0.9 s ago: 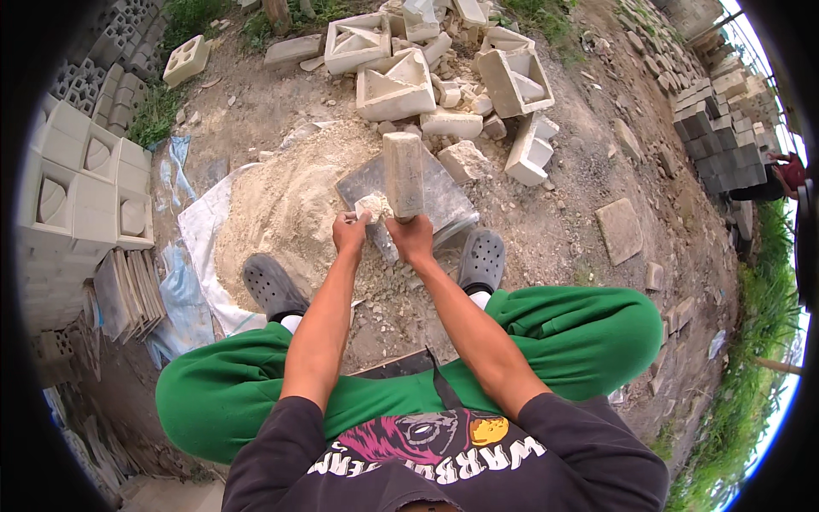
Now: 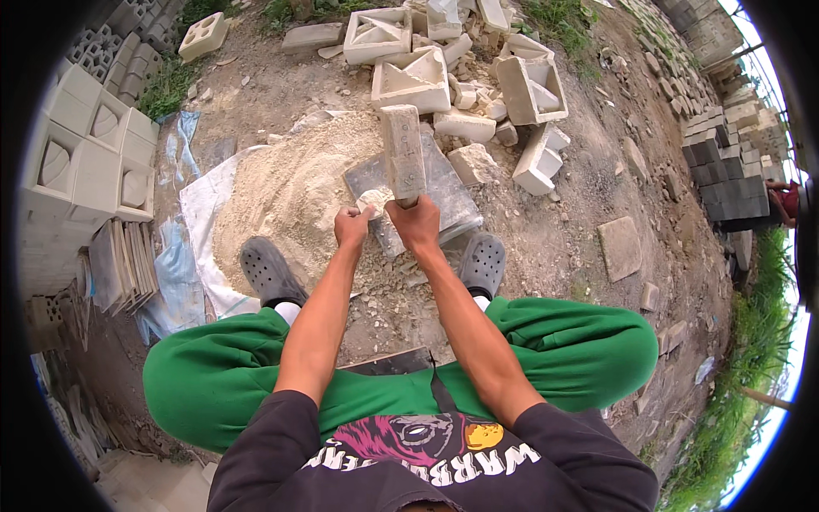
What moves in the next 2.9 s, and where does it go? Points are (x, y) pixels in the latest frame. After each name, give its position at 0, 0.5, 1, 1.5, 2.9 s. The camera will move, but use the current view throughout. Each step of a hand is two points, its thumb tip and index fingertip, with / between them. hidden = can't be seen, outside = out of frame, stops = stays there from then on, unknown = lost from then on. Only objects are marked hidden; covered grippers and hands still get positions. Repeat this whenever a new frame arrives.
wooden block mallet: (403, 154) (414, 156) (414, 153) (423, 155) (422, 161)
left hand: (374, 207)/(362, 215) (378, 206)/(365, 213) (381, 200)/(370, 201) (384, 198)/(374, 189) (383, 196)/(371, 189)
right hand: (390, 208)/(402, 206) (400, 211)/(411, 214) stops

